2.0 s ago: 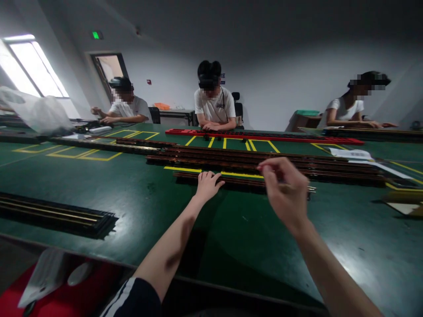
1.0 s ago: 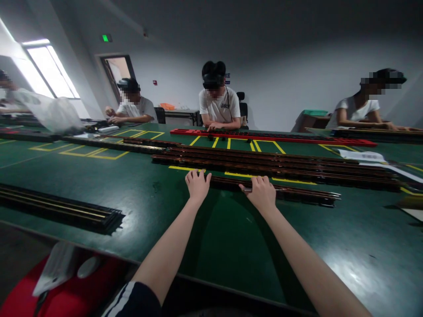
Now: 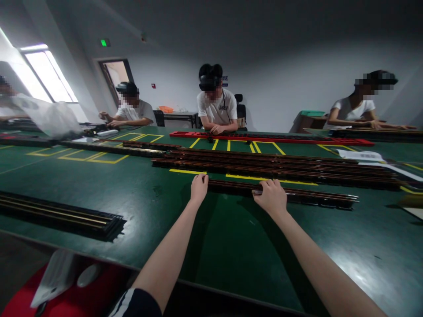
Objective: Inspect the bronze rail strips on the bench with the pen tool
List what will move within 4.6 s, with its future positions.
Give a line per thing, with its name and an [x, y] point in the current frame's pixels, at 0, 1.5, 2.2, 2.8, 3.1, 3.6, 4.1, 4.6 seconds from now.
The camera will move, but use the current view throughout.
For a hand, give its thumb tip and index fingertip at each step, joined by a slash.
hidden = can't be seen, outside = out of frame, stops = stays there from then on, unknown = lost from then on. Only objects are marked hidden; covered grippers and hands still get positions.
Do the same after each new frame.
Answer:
silver pen tool: hidden [222, 168] [224, 168] [225, 167] [225, 168] [224, 167] [232, 168] [235, 168]
left hand: [206, 176]/[208, 177] [200, 175]/[205, 177] [200, 177]/[205, 177] [200, 177]/[205, 177] [200, 176]/[206, 177] [201, 175]/[207, 175] [206, 174]/[211, 175] [227, 188]/[218, 180]
right hand: [254, 191]/[259, 186] [213, 168]/[215, 171] [214, 167]/[216, 172] [216, 166]/[218, 172] [215, 166]/[218, 172] [215, 167]/[217, 171] [223, 170]/[224, 174] [226, 169]/[228, 173]

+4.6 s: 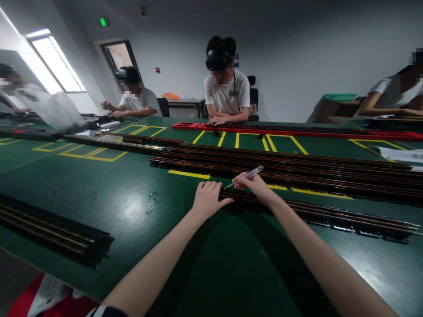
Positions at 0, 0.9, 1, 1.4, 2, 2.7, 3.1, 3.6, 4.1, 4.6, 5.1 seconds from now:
black tray of bronze rail strips: [295, 210] [293, 211] [294, 211] [293, 211] [291, 210] [283, 207] stops
silver pen tool: [245, 178] [247, 178] [248, 178] [248, 178] [249, 177] stops
left hand: [233, 199]/[223, 186] [231, 199]/[221, 189] [231, 199]/[221, 188] [232, 200]/[222, 189] [227, 196]/[225, 188] [220, 194]/[225, 187] stops
right hand: [233, 178]/[235, 182] [235, 175]/[237, 183] [236, 175]/[238, 183] [236, 176]/[238, 183] [237, 176]/[238, 181] [237, 176]/[239, 182] [238, 175]/[240, 182] stops

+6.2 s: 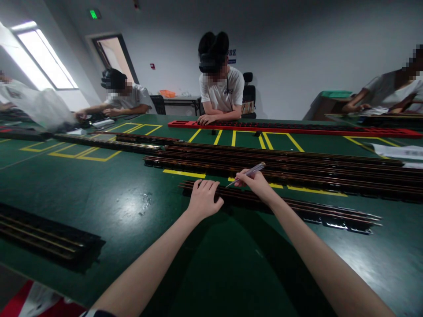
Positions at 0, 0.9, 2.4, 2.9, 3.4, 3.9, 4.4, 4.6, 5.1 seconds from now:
black tray of bronze rail strips: [269, 203] [264, 201] [260, 200] [257, 199] [251, 198] stops
left hand: [220, 195]/[220, 185] [220, 193]/[217, 185] [216, 193]/[217, 185] [214, 191]/[217, 184] [212, 191]/[218, 183] [214, 193]/[219, 181] [226, 196]/[218, 185] stops

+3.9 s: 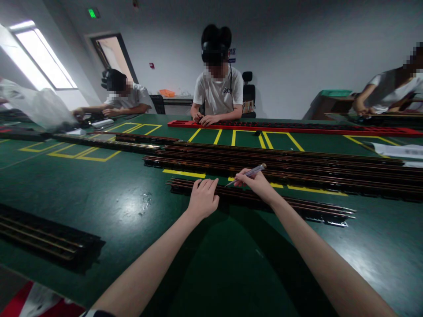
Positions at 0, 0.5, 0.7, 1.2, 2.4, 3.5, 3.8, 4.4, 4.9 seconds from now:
black tray of bronze rail strips: [252, 197] [253, 197] [253, 197] [252, 196] [249, 196] [249, 196] [245, 195] [238, 193] [238, 194]
silver pen tool: [247, 175] [250, 176] [250, 176] [252, 175] [257, 176] [256, 176] stops
left hand: [214, 193]/[219, 181] [226, 196]/[218, 185] [225, 194]/[218, 185] [224, 194]/[220, 184] [221, 193]/[218, 185] [220, 193]/[222, 185] [216, 192]/[221, 185] [211, 192]/[219, 184] [219, 195]/[220, 185]
right hand: [234, 175]/[236, 180] [236, 173]/[240, 181] [237, 173]/[241, 180] [238, 174]/[243, 180] [247, 177]/[249, 181] [246, 176]/[247, 181] [240, 176]/[242, 181] [237, 176]/[239, 180] [242, 178]/[243, 182]

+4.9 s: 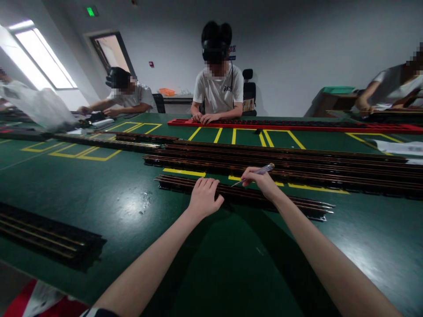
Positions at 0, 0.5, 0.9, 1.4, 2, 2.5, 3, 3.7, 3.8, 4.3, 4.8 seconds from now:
black tray of bronze rail strips: [239, 192] [239, 192] [239, 192] [239, 193] [239, 193] [233, 192] [226, 191] stops
silver pen tool: [254, 175] [258, 175] [260, 175] [263, 174] [262, 173] [255, 174] [248, 175] [249, 174] [250, 174] [253, 175] [256, 174]
right hand: [243, 176]/[243, 180] [248, 175]/[249, 180] [251, 175]/[251, 180] [253, 175]/[254, 180] [252, 174]/[254, 180] [243, 173]/[246, 179] [234, 175]/[237, 179] [236, 173]/[238, 179] [237, 173]/[239, 179] [241, 174]/[243, 180] [246, 174]/[246, 179]

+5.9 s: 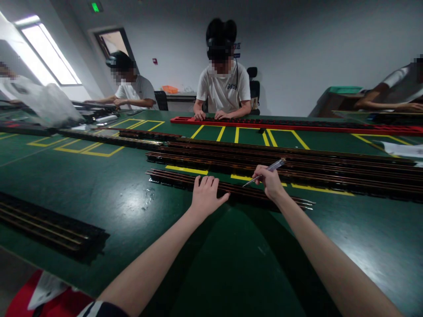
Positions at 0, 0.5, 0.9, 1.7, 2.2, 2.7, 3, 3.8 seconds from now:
black tray of bronze rail strips: [225, 188] [225, 188] [225, 188] [224, 187] [221, 187] [217, 185] [215, 185] [211, 184]
left hand: [228, 192]/[219, 182] [228, 192]/[220, 182] [227, 191]/[224, 179] [225, 191]/[222, 183] [223, 190]/[220, 182] [218, 189]/[223, 182] [217, 189]/[223, 182] [213, 189]/[221, 182]
right hand: [255, 172]/[257, 177] [253, 171]/[254, 177] [252, 170]/[254, 177] [248, 171]/[248, 176] [245, 171]/[247, 176] [245, 170]/[247, 176] [244, 171]/[247, 177] [250, 171]/[251, 178]

